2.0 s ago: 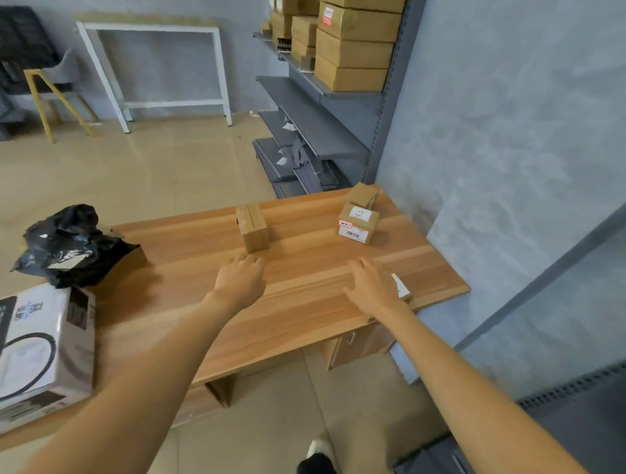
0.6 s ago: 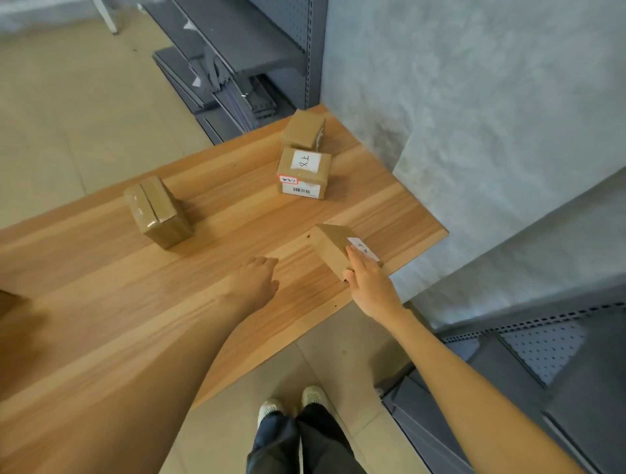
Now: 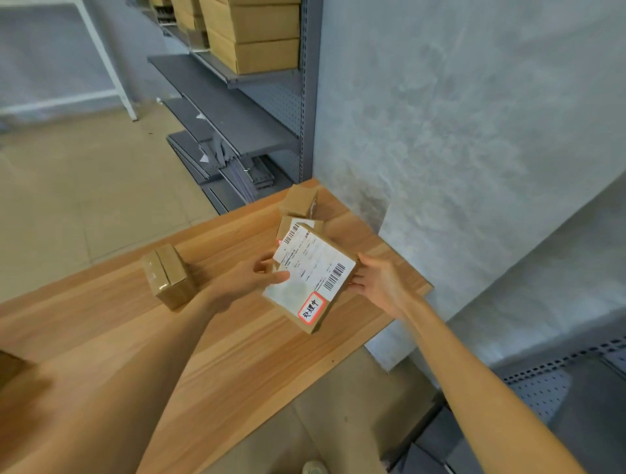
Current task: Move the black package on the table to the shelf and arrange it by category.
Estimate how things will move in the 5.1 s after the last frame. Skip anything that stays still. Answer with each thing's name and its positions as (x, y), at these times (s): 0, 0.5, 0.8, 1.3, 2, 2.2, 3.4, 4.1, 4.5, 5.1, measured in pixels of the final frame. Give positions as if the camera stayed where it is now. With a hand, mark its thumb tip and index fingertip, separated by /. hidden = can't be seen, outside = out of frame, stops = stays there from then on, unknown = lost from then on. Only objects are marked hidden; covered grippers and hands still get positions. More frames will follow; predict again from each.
flat cardboard box with large shipping label and red sticker: (309, 277) (307, 259) (337, 240) (446, 184) outside hidden hidden hidden hidden hidden
left hand: (296, 274)/(288, 257) (295, 246)/(294, 236) (325, 207)/(320, 201) (341, 159)/(347, 137) outside outside unknown
right hand: (354, 255)/(338, 261) (324, 254)/(329, 239) (354, 235)/(361, 223) (481, 182)/(481, 197) outside unknown

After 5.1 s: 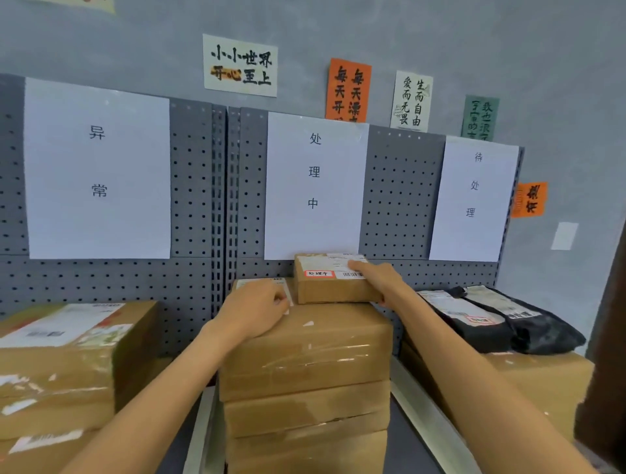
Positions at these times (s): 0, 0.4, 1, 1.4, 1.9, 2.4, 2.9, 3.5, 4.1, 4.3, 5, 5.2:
flat cardboard box with large shipping label and red sticker: (335, 278) (323, 279) (324, 277) (302, 285) (302, 285) hidden hidden hidden hidden hidden hidden hidden
left hand: (286, 296)/(289, 303) (291, 297)/(287, 305) (290, 298)/(285, 306) (247, 265)/(242, 263) outside unknown
right hand: (348, 261)/(359, 275) (337, 261)/(350, 269) (341, 248)/(353, 266) (302, 242)/(311, 235) outside/(12, 304) unknown

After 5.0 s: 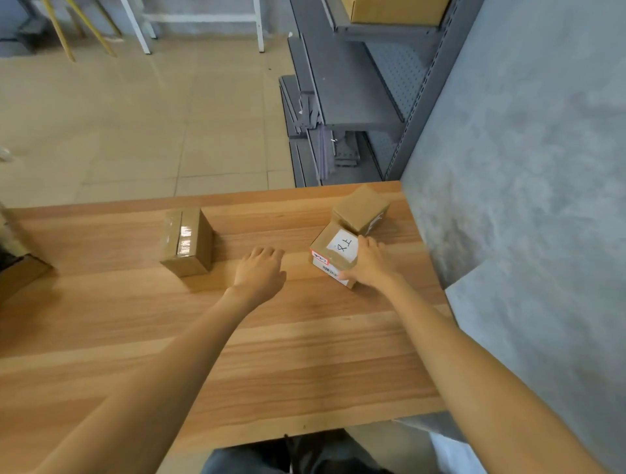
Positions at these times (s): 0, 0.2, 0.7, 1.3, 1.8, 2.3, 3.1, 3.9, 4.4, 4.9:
small cardboard box with barcode and red-bordered sticker: (337, 253) (336, 253) (317, 243) (278, 234) (290, 255) (315, 227) (374, 273) hidden hidden hidden
left hand: (284, 268)/(281, 248) (285, 266)/(282, 248) (289, 250)/(275, 235) (277, 228)/(278, 220) (293, 245)/(295, 226) (262, 212)/(259, 204) (292, 224)/(303, 209) unknown
right hand: (335, 278)/(359, 243) (331, 276)/(359, 233) (312, 258)/(334, 238) (298, 224)/(314, 220) (300, 232)/(302, 232) (329, 211)/(327, 220) (394, 271)/(388, 281) unknown

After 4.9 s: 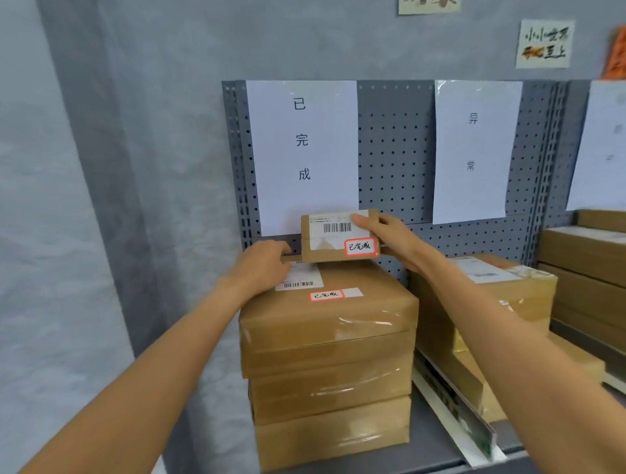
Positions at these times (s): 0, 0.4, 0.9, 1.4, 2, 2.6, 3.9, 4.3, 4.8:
left hand: (285, 259)/(289, 246) (289, 263)/(294, 265) (290, 262)/(294, 262) (281, 257)/(275, 267) outside unknown
right hand: (352, 219)/(353, 224) (348, 226)/(346, 224) (346, 230)/(344, 221) (363, 225)/(379, 206) (136, 386)/(152, 329) unknown

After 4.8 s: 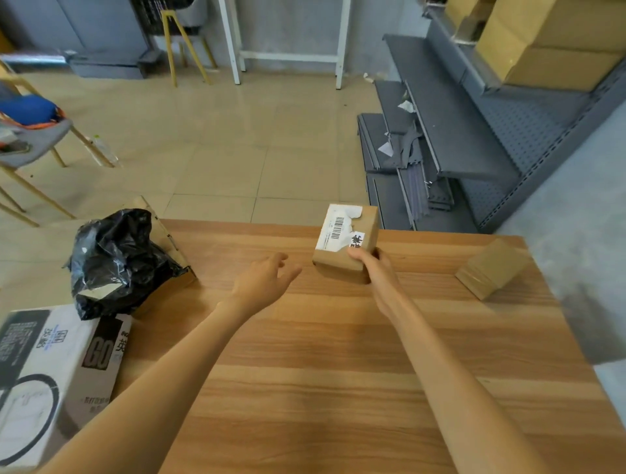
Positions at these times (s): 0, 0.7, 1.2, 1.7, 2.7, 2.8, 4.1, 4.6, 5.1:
small taped cardboard box with torn label and white sticker: (346, 241) (327, 232) (363, 244) (528, 383) hidden hidden hidden hidden hidden
left hand: (299, 263)/(286, 252) (302, 237)/(301, 218) (323, 199)/(313, 188) (379, 240)/(389, 216) unknown
right hand: (347, 248)/(355, 243) (366, 219)/(370, 217) (377, 228)/(376, 225) (552, 347)/(564, 341) unknown

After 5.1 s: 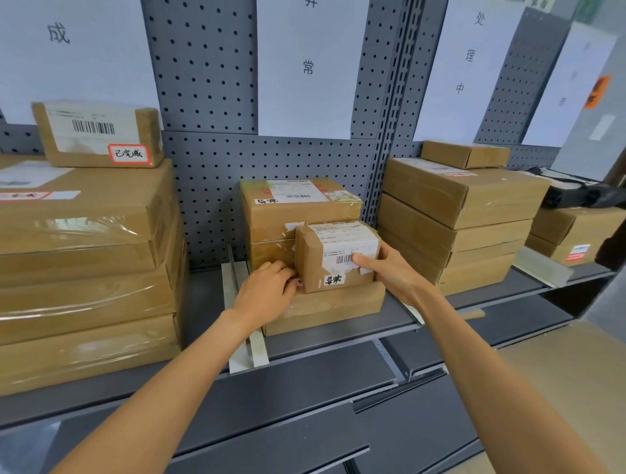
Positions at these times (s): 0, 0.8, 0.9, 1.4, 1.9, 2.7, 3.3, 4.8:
left hand: (297, 276)/(299, 271) (291, 279)/(286, 277) (286, 288)/(284, 288) (212, 374)/(200, 354) outside unknown
right hand: (350, 260)/(352, 240) (367, 272)/(381, 246) (373, 280)/(387, 253) (314, 351)/(315, 308) outside unknown

